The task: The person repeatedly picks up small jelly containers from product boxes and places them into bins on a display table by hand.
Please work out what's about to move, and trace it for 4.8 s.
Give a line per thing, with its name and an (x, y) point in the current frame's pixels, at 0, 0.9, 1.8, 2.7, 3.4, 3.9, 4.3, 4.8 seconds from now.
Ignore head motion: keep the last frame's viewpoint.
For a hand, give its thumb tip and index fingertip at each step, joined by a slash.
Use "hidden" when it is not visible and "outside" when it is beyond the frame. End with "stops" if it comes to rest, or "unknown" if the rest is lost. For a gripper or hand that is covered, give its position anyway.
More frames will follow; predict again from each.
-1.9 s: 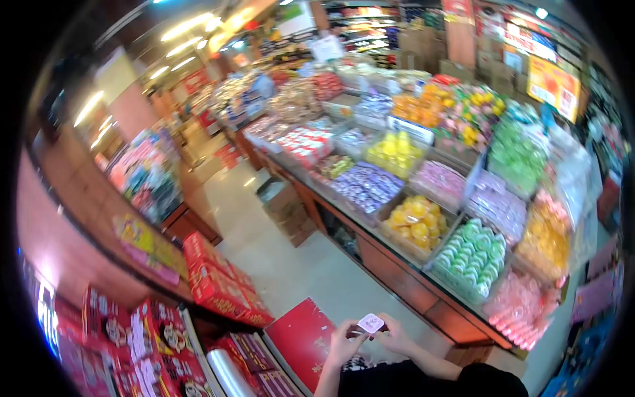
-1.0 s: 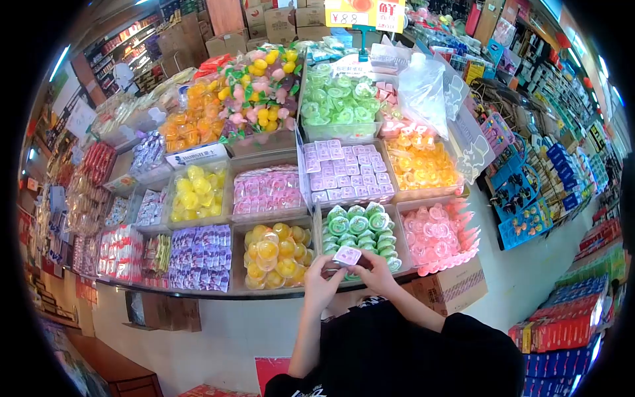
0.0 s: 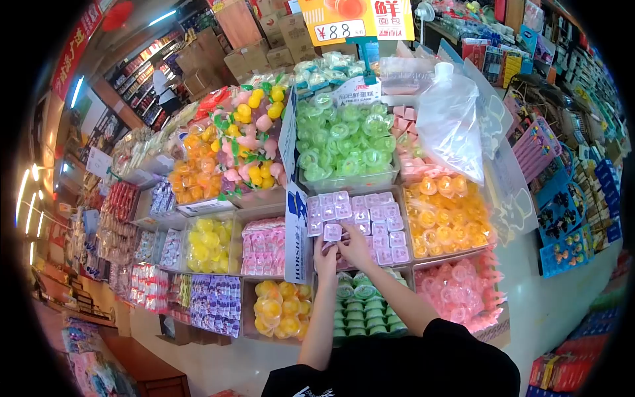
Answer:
left hand: (336, 246)/(325, 234) (328, 254)/(325, 245) outside unknown
right hand: (338, 241)/(340, 223) (351, 256)/(357, 237) outside unknown

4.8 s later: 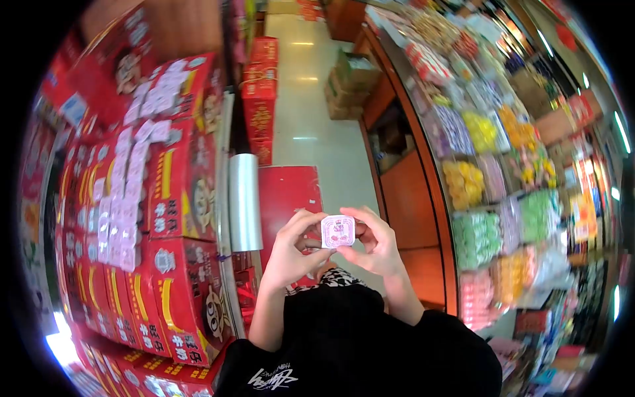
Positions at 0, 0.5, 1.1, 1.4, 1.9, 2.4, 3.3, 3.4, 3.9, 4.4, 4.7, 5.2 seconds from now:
small purple-lidded jelly cup: (337, 231) (465, 228) (495, 230) (512, 222) (519, 222) (525, 226) (518, 219) stops
left hand: (328, 249)/(329, 218) (461, 240)/(468, 215) (495, 234)/(501, 222) (512, 220)/(517, 216) (519, 219)/(523, 219) (525, 223)/(530, 222) (518, 218)/(524, 215) (521, 217)/(526, 214) (518, 238)/(519, 238) (522, 240)/(522, 235) (519, 227)/(518, 226) (466, 219)/(477, 212)
right hand: (339, 251)/(342, 210) (470, 241)/(479, 218) (499, 236)/(504, 225) (515, 225)/(519, 219) (521, 222)/(525, 221) (525, 229)/(530, 226) (517, 222)/(524, 221) (517, 223)/(525, 223) (510, 233)/(511, 227) (497, 231)/(497, 229) (487, 225)/(489, 219) (425, 210)/(422, 201)

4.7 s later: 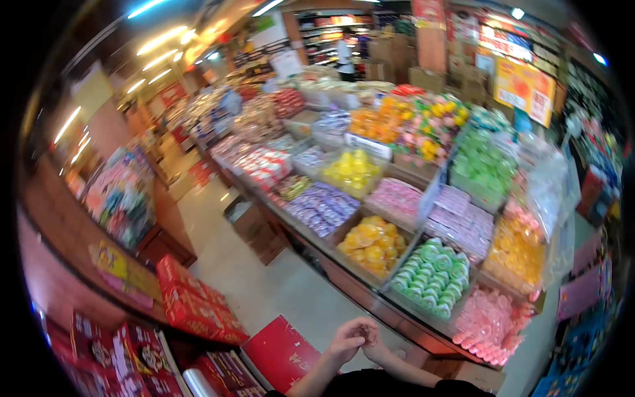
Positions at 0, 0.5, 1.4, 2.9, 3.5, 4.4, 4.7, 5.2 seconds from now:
small purple-lidded jelly cup: hidden hidden (121, 382) outside (237, 373) (431, 295) (444, 257) (457, 235)
left hand: (359, 339)/(374, 326) outside/(226, 396) (137, 395)/(137, 392) outside (251, 378)/(238, 371) (416, 302)/(421, 289) (432, 269)/(437, 258) (444, 251)/(448, 240)
right hand: (350, 339)/(348, 329) (249, 382)/(245, 375) (142, 377)/(138, 376) outside/(171, 394) (249, 378)/(247, 372) (420, 305)/(426, 299) (436, 272)/(443, 266) (451, 249)/(460, 242)

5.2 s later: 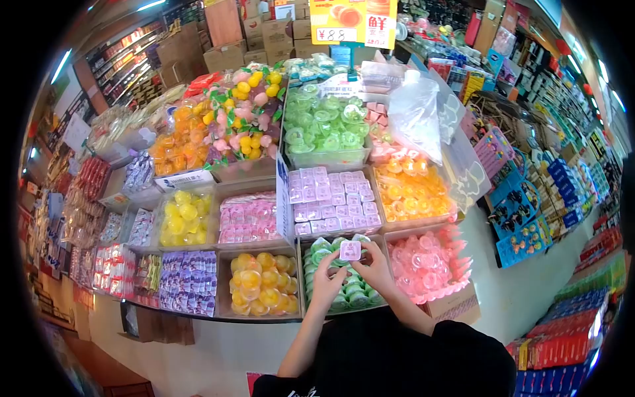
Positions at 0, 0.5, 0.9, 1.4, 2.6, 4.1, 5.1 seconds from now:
small purple-lidded jelly cup: (350, 250) (320, 212) (305, 202) (302, 198) hidden hidden hidden
left hand: (345, 269)/(340, 252) (319, 225)/(314, 217) (309, 210)/(296, 206) (308, 206)/(301, 203) (390, 371)/(384, 376) unknown
right hand: (350, 261)/(355, 245) (320, 225)/(323, 212) (304, 213)/(304, 207) (303, 213)/(303, 208) (378, 379)/(359, 379) unknown

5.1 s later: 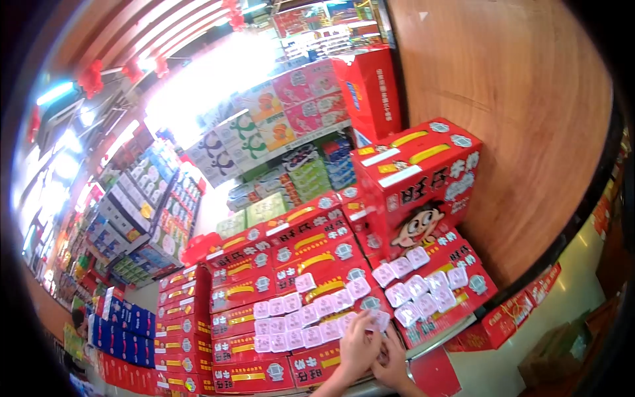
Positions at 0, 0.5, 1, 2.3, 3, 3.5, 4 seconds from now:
small purple-lidded jelly cup: (377, 320) (368, 346) outside hidden hidden hidden hidden
left hand: (376, 329)/(371, 319) (358, 350)/(354, 347) outside unknown
right hand: (368, 356)/(375, 336) (360, 367)/(360, 355) outside unknown

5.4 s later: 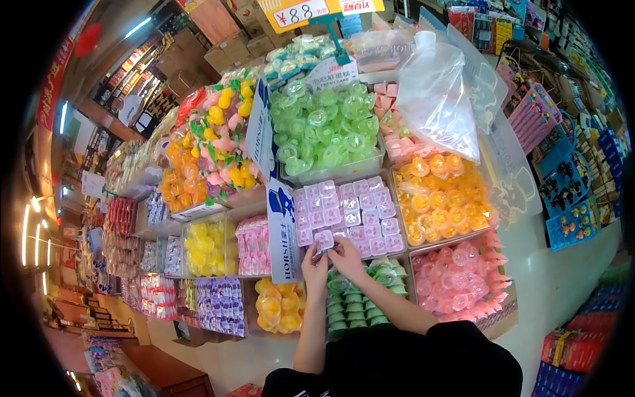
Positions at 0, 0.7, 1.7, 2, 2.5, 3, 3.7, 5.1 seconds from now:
left hand: (326, 254)/(318, 242) (316, 253)/(310, 241) (340, 359)/(346, 350) (323, 375)/(322, 368) outside outside unknown
right hand: (329, 250)/(330, 240) (319, 248)/(324, 234) (334, 348)/(328, 336) (307, 384)/(299, 381) outside outside unknown

